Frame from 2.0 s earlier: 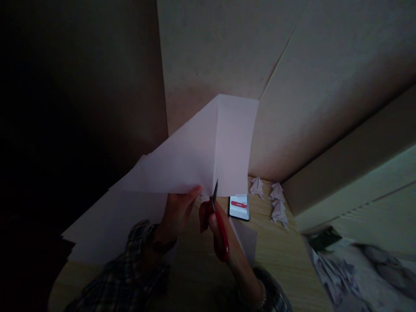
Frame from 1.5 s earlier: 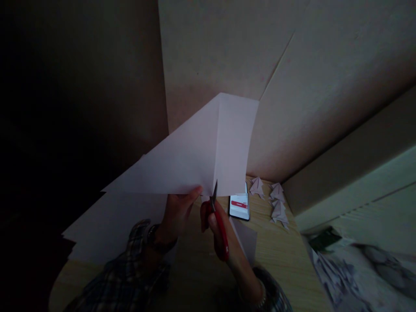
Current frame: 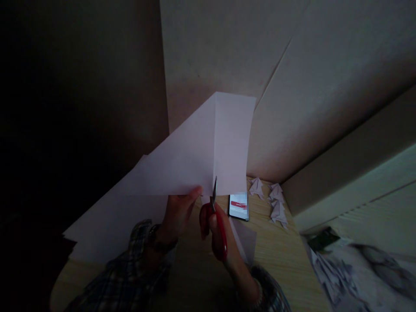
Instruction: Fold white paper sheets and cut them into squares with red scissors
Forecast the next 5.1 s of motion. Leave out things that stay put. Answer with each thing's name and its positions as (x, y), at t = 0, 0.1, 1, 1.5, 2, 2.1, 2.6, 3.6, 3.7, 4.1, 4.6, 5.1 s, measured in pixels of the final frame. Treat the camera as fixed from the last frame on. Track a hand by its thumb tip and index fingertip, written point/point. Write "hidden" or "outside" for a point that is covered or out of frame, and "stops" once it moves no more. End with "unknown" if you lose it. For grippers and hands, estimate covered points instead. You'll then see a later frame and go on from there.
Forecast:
red-handled scissors: (213, 212) (213, 212) (215, 213) (214, 212) (213, 211) (213, 211) (218, 212) (219, 213) (220, 213) (235, 210) (240, 218) (250, 231)
creased white paper sheet: (187, 159) (187, 159) (189, 160) (189, 160) (189, 158) (189, 158) (196, 162) (198, 161) (197, 161) (204, 161) (202, 174) (196, 184)
white paper strip: (233, 144) (233, 144) (235, 145) (236, 144) (237, 142) (237, 142) (246, 148) (248, 148) (248, 147) (251, 138) (233, 135) (239, 141)
left hand: (204, 186)/(197, 186) (205, 186)/(198, 186) (204, 188)/(198, 184) (205, 187)/(198, 180) (204, 188)/(198, 179) (205, 188)/(197, 179) (210, 192)/(203, 184) (211, 193)/(204, 176) (212, 193)/(205, 177) (211, 229)/(217, 217) (196, 169)/(192, 148) (201, 170)/(195, 160)
right hand: (211, 214)/(204, 224) (211, 214)/(204, 224) (212, 214)/(206, 222) (211, 215)/(205, 222) (211, 215)/(204, 223) (211, 216)/(203, 223) (218, 212)/(207, 221) (218, 213)/(208, 223) (219, 212)/(208, 221) (223, 206)/(225, 215) (228, 219)/(235, 229) (247, 233)/(238, 246)

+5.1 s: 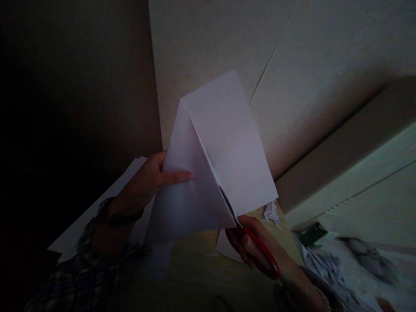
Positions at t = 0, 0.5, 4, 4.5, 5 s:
red-handled scissors: (243, 231) (240, 218) hidden (243, 226) hidden
creased white paper sheet: (190, 186) (188, 179) (197, 207) (197, 210) (198, 218)
white paper strip: (231, 143) (232, 139) (258, 166) (259, 168) (258, 175)
left hand: (194, 172)/(188, 162) (197, 164)/(190, 155) (215, 181)/(211, 172) (216, 183)/(211, 173) (220, 189)/(218, 175)
right hand: (240, 232)/(232, 246) (239, 219)/(235, 246) unknown

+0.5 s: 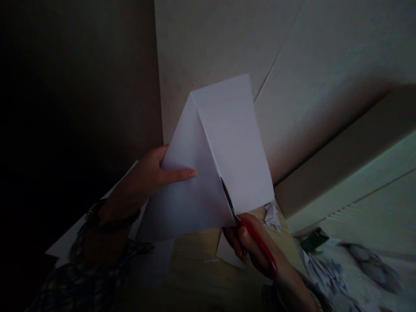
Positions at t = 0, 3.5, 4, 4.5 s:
red-handled scissors: (242, 224) hidden (244, 233) hidden
creased white paper sheet: (190, 184) (198, 213) (199, 216) (200, 225)
white paper strip: (234, 145) (260, 173) (261, 174) (260, 182)
left hand: (199, 170)/(191, 160) (217, 187)/(212, 177) (217, 189)/(212, 178) (222, 196)/(220, 181)

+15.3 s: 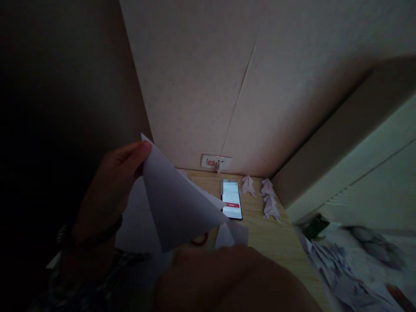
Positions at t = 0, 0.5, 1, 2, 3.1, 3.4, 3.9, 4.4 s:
creased white paper sheet: (179, 204) (181, 212) (188, 215) (191, 215) (184, 237) (184, 228) (213, 167) (228, 178)
left hand: (152, 147)/(150, 165) (163, 142)/(163, 161) (154, 141)/(165, 154) (173, 152)/(178, 144) (182, 168)/(182, 167) (188, 173)/(192, 168) (164, 171)/(167, 141) (191, 178)/(193, 176)

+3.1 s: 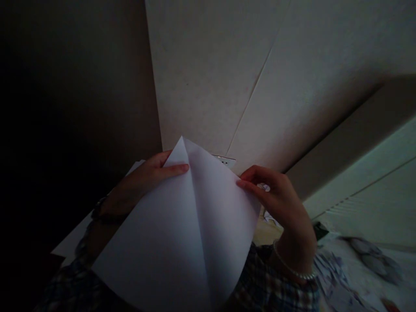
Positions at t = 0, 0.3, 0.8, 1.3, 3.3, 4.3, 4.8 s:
creased white paper sheet: (192, 232) (192, 223) (221, 167) (236, 179) (225, 160) (231, 168) (215, 173)
left hand: (194, 165)/(192, 165) (199, 170)/(202, 167) (177, 167)/(180, 139) (201, 176)/(202, 174) (197, 162)/(193, 160) (193, 160)/(187, 159) (183, 152)/(180, 159)
right hand: (237, 181)/(240, 188) (221, 189)/(222, 187) (258, 159)/(251, 158) (267, 157)/(258, 152) (255, 159)/(254, 160) (255, 158)/(255, 150) (249, 165)/(244, 158)

